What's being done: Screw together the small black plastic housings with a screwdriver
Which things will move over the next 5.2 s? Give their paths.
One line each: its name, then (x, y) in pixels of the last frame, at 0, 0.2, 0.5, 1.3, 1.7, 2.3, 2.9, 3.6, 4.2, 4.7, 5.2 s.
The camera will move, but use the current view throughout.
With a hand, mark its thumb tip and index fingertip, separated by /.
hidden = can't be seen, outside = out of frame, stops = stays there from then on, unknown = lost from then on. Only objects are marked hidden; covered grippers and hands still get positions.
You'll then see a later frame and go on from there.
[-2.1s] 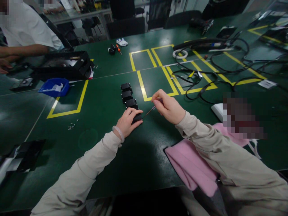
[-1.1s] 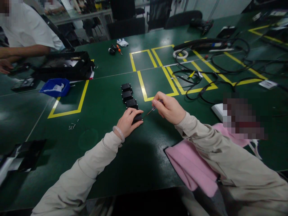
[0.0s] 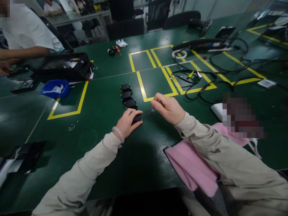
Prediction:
right hand: (151, 101)/(155, 106) (154, 102)/(153, 103) (152, 102)/(151, 105) (150, 102)/(155, 107) (151, 101)/(155, 105) (150, 106)/(155, 109) (151, 105)/(149, 105) (148, 106)/(154, 107) stops

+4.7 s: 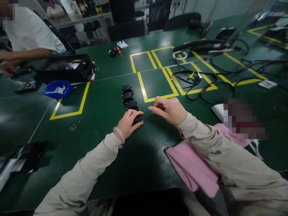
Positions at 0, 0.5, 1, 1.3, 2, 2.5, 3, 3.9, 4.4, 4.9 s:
right hand: (147, 107)/(156, 109) (148, 108)/(155, 109) (147, 110)/(154, 110) (151, 107)/(150, 108) (150, 107)/(151, 110) (151, 107)/(147, 107) (151, 106)/(148, 106) (150, 105)/(151, 107) (150, 107)/(151, 109) (151, 105)/(150, 107)

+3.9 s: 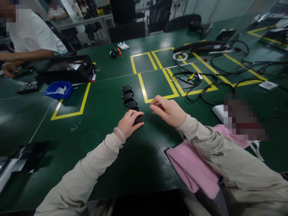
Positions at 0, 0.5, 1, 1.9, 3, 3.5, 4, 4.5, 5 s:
small red-handled screwdriver: (153, 112) (153, 113) (153, 112) (153, 113) (152, 112) (152, 112) (153, 111) (147, 108) (151, 111)
right hand: (150, 106)/(152, 107) (150, 107)/(151, 110) (152, 106)/(150, 107) (150, 107)/(154, 111) (151, 106)/(153, 108) (150, 106)/(153, 109) (151, 105)/(153, 107) (140, 102)/(145, 106) (147, 101)/(149, 105)

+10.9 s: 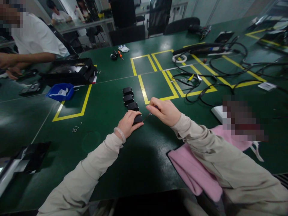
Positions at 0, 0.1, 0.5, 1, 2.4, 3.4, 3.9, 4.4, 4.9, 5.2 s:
right hand: (147, 106)/(151, 110) (147, 107)/(150, 110) (148, 106)/(149, 108) (148, 108)/(146, 109) (147, 107)/(145, 107) (148, 106)/(146, 107) (148, 107)/(145, 107) (146, 107)/(147, 109) (149, 105)/(146, 105) (146, 106)/(149, 108)

